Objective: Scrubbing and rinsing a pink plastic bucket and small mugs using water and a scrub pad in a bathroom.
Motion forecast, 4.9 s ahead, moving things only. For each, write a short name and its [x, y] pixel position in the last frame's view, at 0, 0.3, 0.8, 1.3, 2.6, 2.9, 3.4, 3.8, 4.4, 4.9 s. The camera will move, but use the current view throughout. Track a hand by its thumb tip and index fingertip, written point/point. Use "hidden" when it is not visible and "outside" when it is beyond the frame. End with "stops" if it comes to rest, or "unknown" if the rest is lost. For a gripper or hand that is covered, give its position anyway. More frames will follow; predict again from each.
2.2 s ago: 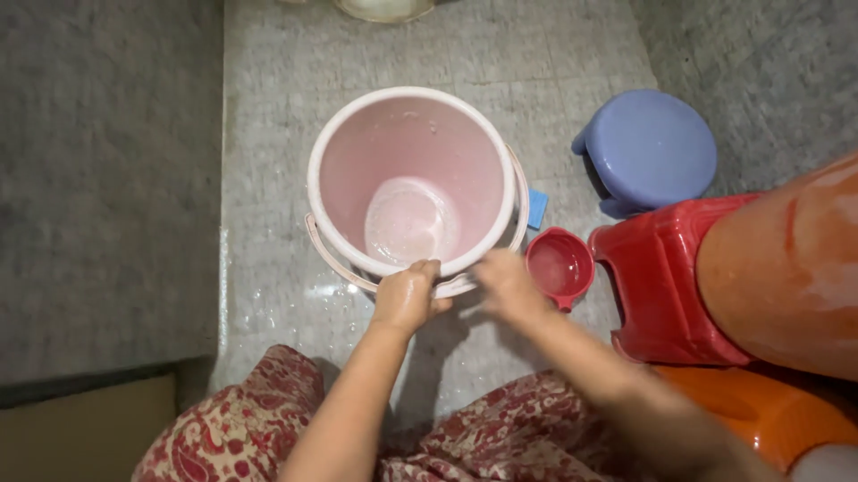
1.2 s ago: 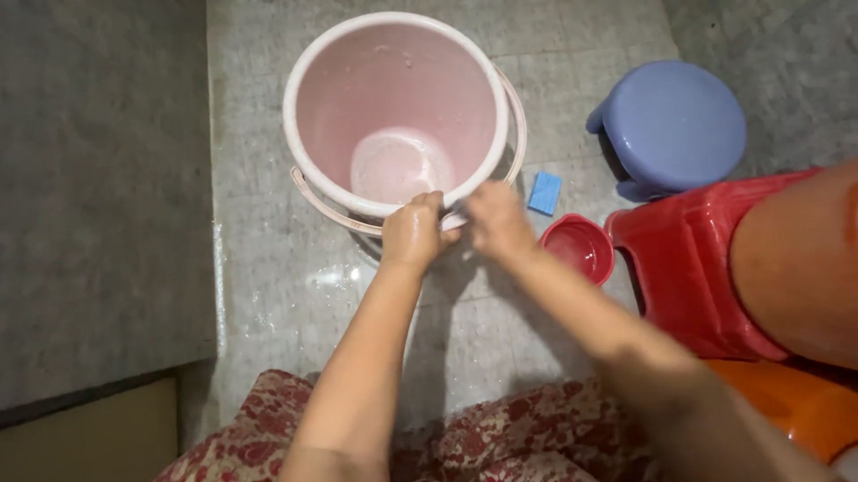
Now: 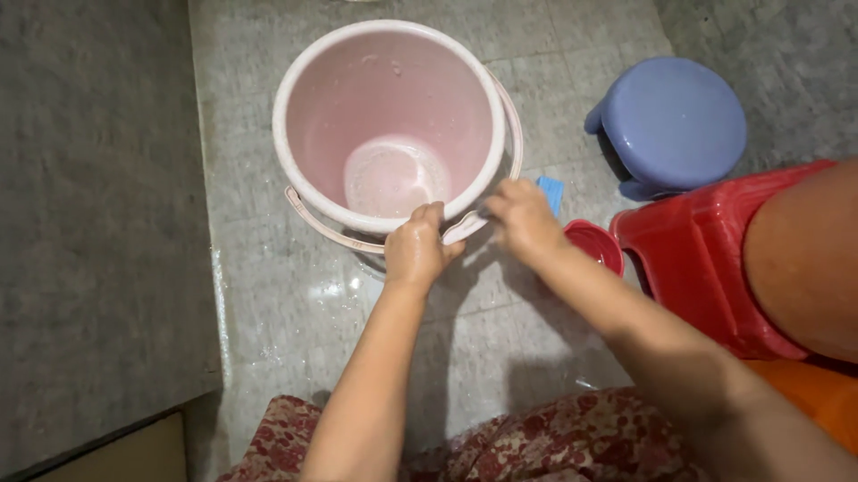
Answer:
pink plastic bucket: [389, 129] [390, 128] [398, 134] [406, 132] [410, 130] [415, 132] [409, 135] [403, 139] [404, 138] [393, 176]
dark steel scrub pad: [483, 212] [485, 212] [504, 197] [516, 196] [545, 121] [523, 75] [525, 215] [529, 104] [538, 131] [547, 206]
left hand: [463, 245]/[443, 212] [463, 246]/[443, 211] [469, 251]/[449, 220] [473, 251]/[455, 211] [475, 254]/[456, 212] [476, 256]/[460, 226] [480, 252]/[461, 225] [485, 249]/[462, 218] [482, 251]/[461, 223] [532, 235]/[488, 209]
right hand: [485, 229]/[481, 219] [494, 228]/[485, 215] [524, 195]/[508, 187] [514, 198]/[522, 187] [533, 125]/[545, 119] [526, 88]/[532, 81] [520, 213]/[531, 202] [530, 117]/[533, 116] [537, 138]/[546, 137] [535, 204]/[541, 196]

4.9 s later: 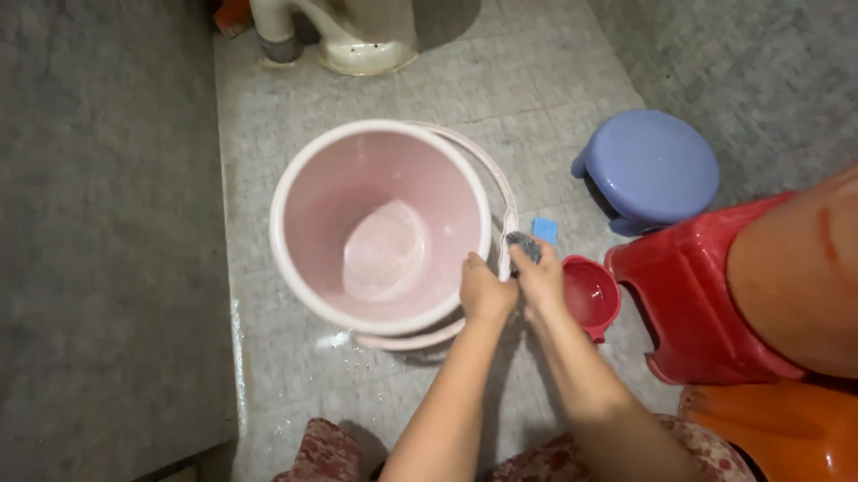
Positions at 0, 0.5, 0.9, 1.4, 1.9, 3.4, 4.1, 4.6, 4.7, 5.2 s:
pink plastic bucket: [381, 228] [379, 272] [427, 265] [437, 277] [447, 290] [426, 305] [405, 288] [406, 293] [404, 292] [415, 291]
dark steel scrub pad: [524, 246] [486, 168] [445, 122] [441, 125] [368, 174] hidden [310, 218] [312, 172] [355, 153] [285, 194]
left hand: [513, 274]/[471, 253] [299, 226]/[276, 214] [352, 288]/[307, 261] [354, 258]/[313, 227] [361, 254]/[325, 236] [306, 221]/[301, 236] [276, 219]/[277, 234] [273, 225]/[272, 239] [273, 224]/[272, 238] [277, 229]/[278, 244]
right hand: [514, 245]/[518, 238] [479, 174]/[474, 161] [443, 133]/[432, 120] [437, 135]/[442, 118] [383, 175]/[376, 165] [336, 196]/[337, 185] [316, 214]/[316, 206] [317, 175]/[313, 165] [359, 163]/[355, 152] [301, 198]/[288, 186]

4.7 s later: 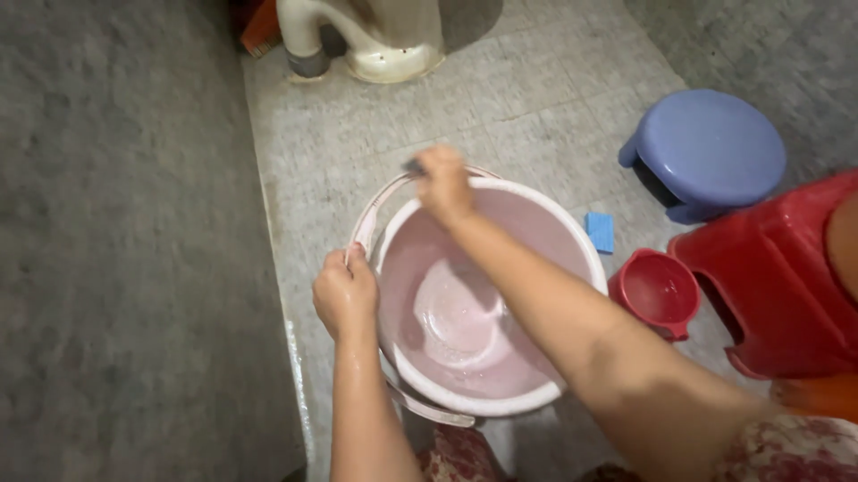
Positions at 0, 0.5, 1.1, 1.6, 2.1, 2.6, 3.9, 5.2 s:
pink plastic bucket: [485, 297] [496, 296] [483, 290] [481, 299] [452, 298] [441, 307] [432, 260] [432, 260]
dark steel scrub pad: [416, 167] [359, 216] hidden hidden hidden hidden hidden hidden
red plastic mug: [656, 292] [656, 292] [656, 260] [683, 329] hidden hidden hidden hidden
left hand: [355, 247]/[352, 260] [358, 251]/[357, 264] [355, 265]/[356, 259] [365, 288]/[360, 274] [421, 274]/[415, 266] [482, 301]/[466, 271] [572, 108]/[620, 221] outside
right hand: [420, 176]/[416, 166] [373, 218]/[361, 208] [632, 303]/[647, 293] [707, 375]/[701, 372] outside outside [665, 254]/[607, 253] outside

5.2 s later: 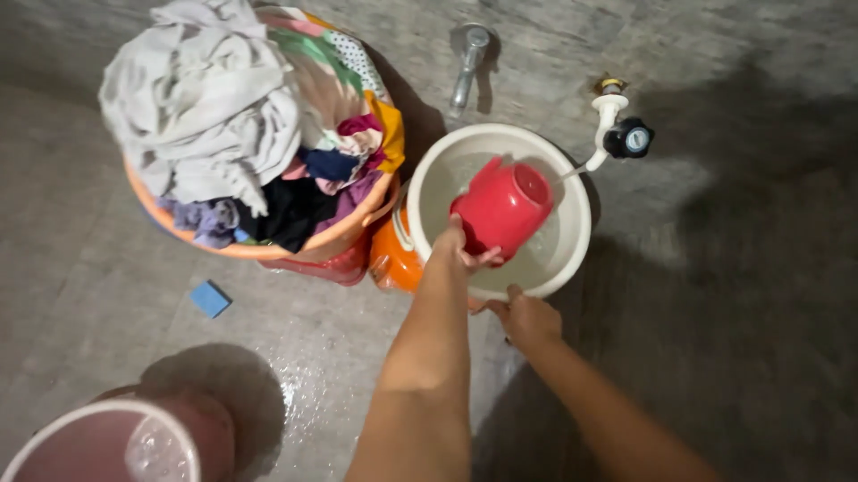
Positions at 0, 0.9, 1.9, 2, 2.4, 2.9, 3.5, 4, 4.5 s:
pink plastic bucket: [123, 442] [123, 442] [123, 442] [123, 442] outside outside outside outside outside
dark steel scrub pad: hidden hidden hidden hidden hidden [259, 424] outside outside [202, 439]
red plastic mug: [503, 209] [468, 264] outside outside [254, 457] [221, 452] outside outside [158, 462]
left hand: [455, 207]/[471, 223] [457, 334]/[450, 318] outside outside [221, 476]/[207, 472] [219, 419]/[184, 425] outside outside outside
right hand: [488, 302]/[511, 297] [486, 288]/[483, 272] outside outside [259, 457]/[282, 436] [252, 460]/[260, 442] outside outside [202, 476]/[203, 453]

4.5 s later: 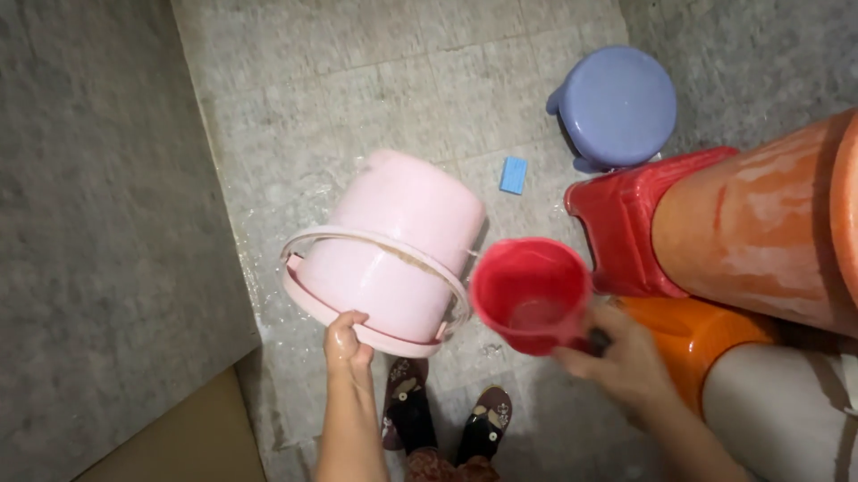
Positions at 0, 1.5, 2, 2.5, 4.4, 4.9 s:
pink plastic bucket: [386, 254] [434, 207] [431, 213] [427, 217] [432, 193] [470, 194]
dark steel scrub pad: [598, 340] hidden hidden hidden hidden [589, 242]
red plastic mug: [531, 296] hidden hidden hidden [602, 242] [585, 196]
left hand: [362, 316]/[358, 297] [472, 284]/[471, 275] [463, 293]/[441, 278] [488, 253]/[471, 241] unknown

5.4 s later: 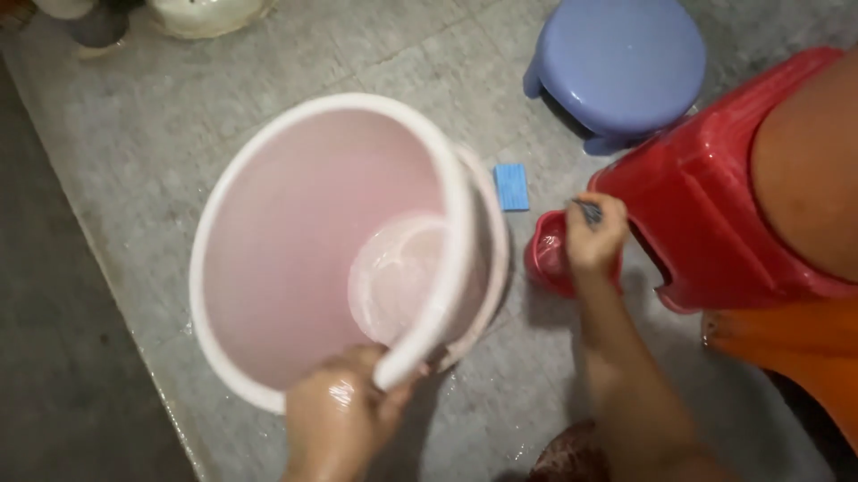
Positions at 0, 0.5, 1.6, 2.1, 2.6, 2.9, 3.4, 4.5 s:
pink plastic bucket: [345, 257] [275, 214] [237, 253] [228, 243] [217, 251] [217, 246] [223, 246] [233, 244]
dark steel scrub pad: [589, 212] hidden [315, 169] [350, 169] [383, 225] [369, 206] [349, 174] hidden
blue soap bar: [511, 187] [498, 155] [438, 234] stops
left hand: [417, 375]/[395, 364] [239, 259]/[220, 256] [254, 235]/[249, 208] [287, 261]/[166, 162] [280, 249]/[130, 164] [284, 249]/[127, 160] [265, 226]/[105, 150] [259, 241]/[118, 151]
right hand: [569, 204]/[577, 195] [479, 175]/[506, 145] [317, 182]/[316, 155] [354, 195]/[351, 181] [378, 244]/[379, 228] [364, 229]/[366, 216] [350, 202]/[351, 197] [350, 213]/[357, 209]

